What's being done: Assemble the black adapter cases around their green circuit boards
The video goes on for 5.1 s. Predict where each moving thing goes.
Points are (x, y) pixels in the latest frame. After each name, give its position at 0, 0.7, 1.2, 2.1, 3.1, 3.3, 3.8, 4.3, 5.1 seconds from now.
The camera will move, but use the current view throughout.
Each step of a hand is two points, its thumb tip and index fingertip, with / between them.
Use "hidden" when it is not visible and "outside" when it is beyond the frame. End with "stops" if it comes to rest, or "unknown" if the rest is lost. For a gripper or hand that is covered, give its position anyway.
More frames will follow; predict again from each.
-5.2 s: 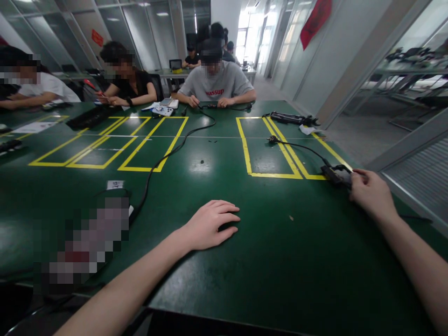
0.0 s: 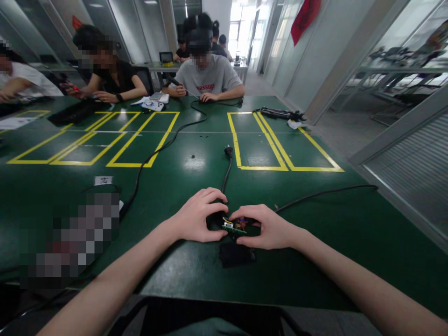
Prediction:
green circuit board with black power cord: (234, 226) (230, 208) (231, 220) (228, 209) (228, 203) (229, 206) (230, 216) (229, 216) (230, 209)
black adapter case base half: (237, 254) (237, 254) (237, 254) (239, 231) (231, 221) (231, 221) (231, 221) (231, 221) (230, 213)
black adapter case lid half: (237, 231) (230, 200) (229, 192) stops
left hand: (224, 232)/(227, 217) (225, 214)/(219, 210) (222, 225)/(220, 213) (218, 208)/(217, 206) (216, 201)/(217, 199) (218, 204)/(218, 203) (220, 218)/(219, 218) (219, 220)/(217, 214) (213, 209)/(217, 211)
right hand: (236, 241)/(231, 226) (243, 214)/(233, 197) (244, 222)/(239, 203) (242, 215)/(241, 211) (245, 202)/(247, 202) (249, 205)/(250, 207) (249, 215)/(250, 216) (243, 213)/(249, 217) (241, 215)/(245, 212)

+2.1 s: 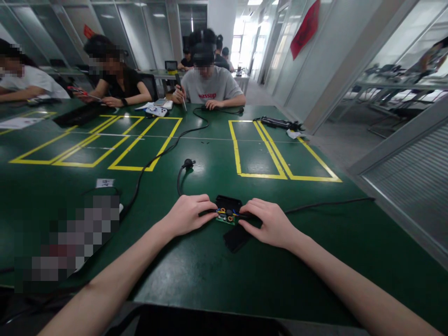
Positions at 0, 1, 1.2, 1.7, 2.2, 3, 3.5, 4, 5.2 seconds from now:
black adapter case base half: (237, 238) (230, 228) (230, 228) (230, 228) (229, 228) (229, 220) stops
left hand: (216, 214)/(216, 212) (215, 207)/(215, 205) (216, 211)/(217, 209) (219, 224)/(217, 224) (218, 226)/(216, 220) (212, 215)/(215, 217) (212, 210)/(218, 211) (214, 210)/(216, 213) (221, 221)/(224, 187)
right hand: (241, 222)/(239, 218) (244, 209)/(245, 209) (247, 212)/(248, 214) (247, 222)/(248, 223) (241, 221)/(248, 225) (240, 222)/(244, 219) (243, 218)/(247, 219) (243, 218)/(243, 218) (243, 202)/(238, 198)

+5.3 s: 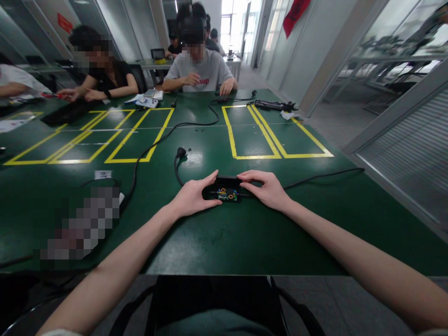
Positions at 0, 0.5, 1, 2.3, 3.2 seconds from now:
black adapter case base half: (227, 199) (227, 198) (230, 199) (228, 197) (236, 199)
black adapter case lid half: (227, 183) (227, 186) (230, 193) (228, 191) (235, 193)
left hand: (220, 203)/(220, 171) (221, 201)/(222, 182) (222, 198)/(221, 191) (227, 199)/(227, 188) (226, 202)/(234, 192)
right hand: (240, 183)/(236, 181) (238, 191)/(232, 185) (239, 203)/(234, 193) (232, 202)/(229, 191) (231, 204)/(236, 195)

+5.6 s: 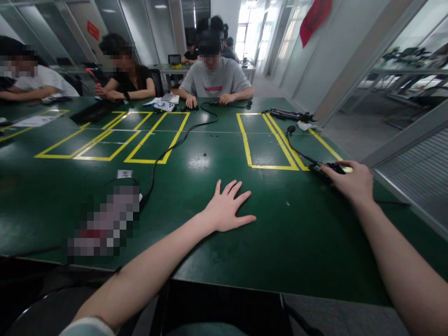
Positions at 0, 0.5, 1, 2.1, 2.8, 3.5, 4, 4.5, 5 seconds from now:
green circuit board with black power cord: (321, 168) (317, 168) (314, 169) (241, 204) (238, 200) (241, 198) (242, 203) (243, 207) (240, 202)
black adapter case base half: (321, 173) (320, 173) (303, 174) (245, 214) (245, 214) (245, 214) (245, 214) (245, 214) (242, 206)
black adapter case lid half: (335, 167) (333, 170) (315, 166) (243, 183) stops
left hand: (257, 220)/(250, 193) (254, 219)/(249, 193) (249, 216)/(248, 194) (242, 217)/(240, 200) (230, 197)/(227, 198) (230, 193)/(228, 197) (228, 204)/(230, 204) (225, 206)/(229, 208) (224, 201)/(226, 201)

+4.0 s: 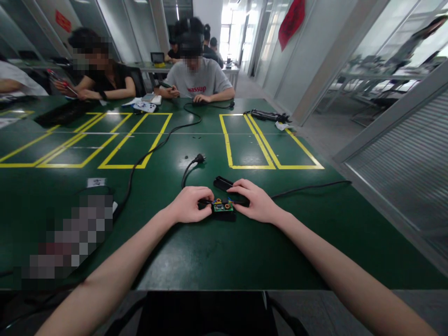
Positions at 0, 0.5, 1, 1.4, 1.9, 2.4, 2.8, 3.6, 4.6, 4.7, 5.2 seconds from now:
black adapter case base half: (224, 215) (224, 215) (221, 208) stops
black adapter case lid half: (224, 184) (224, 184) (224, 184) (224, 184) (224, 184) (224, 184) (224, 186) (222, 189) (220, 191) (220, 191) (222, 199)
left hand: (209, 207)/(212, 207) (205, 209)/(210, 211) (206, 204)/(208, 204) (204, 204)/(205, 204) (206, 201)/(201, 207) (205, 197)/(203, 202) (206, 194)/(207, 197) (211, 190)/(213, 183) (212, 187)/(211, 185) (212, 187)/(210, 186) (214, 193)/(211, 193)
right hand: (234, 204)/(227, 194) (235, 213)/(239, 211) (232, 207)/(233, 206) (236, 206)/(234, 205) (230, 212)/(235, 211) (231, 204)/(232, 205) (232, 194)/(229, 194) (232, 190)/(225, 182) (230, 190)/(225, 184) (230, 190)/(225, 184) (232, 201)/(227, 198)

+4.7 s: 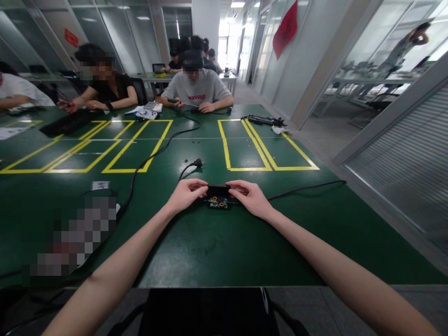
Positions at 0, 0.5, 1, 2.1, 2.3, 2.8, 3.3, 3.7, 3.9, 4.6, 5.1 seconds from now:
green circuit board with black power cord: (218, 203) (219, 206) hidden hidden hidden hidden hidden hidden hidden (285, 165) (293, 164)
black adapter case base half: (218, 206) (219, 209) (220, 207) (223, 206) (224, 205) (228, 207) (253, 167) (286, 160) (282, 168) stops
black adapter case lid half: (218, 191) (219, 198) (220, 200) (222, 201) (223, 200) (227, 202) (253, 163) (286, 156) (282, 164) (289, 158) (297, 162)
left hand: (211, 189)/(209, 188) (213, 194)/(210, 195) (216, 212)/(214, 199) (223, 208)/(220, 198) (222, 208)/(220, 199) (226, 210)/(224, 200) (221, 202)/(228, 192) (222, 207)/(223, 206) stops
right hand: (228, 192)/(223, 186) (230, 202)/(226, 199) (227, 209)/(219, 197) (225, 206)/(222, 200) (226, 208)/(222, 199) (230, 211)/(230, 204) (254, 169)/(260, 172) (283, 162)/(289, 162) (278, 170)/(284, 168) (290, 162)/(292, 161) (284, 166)/(297, 155)

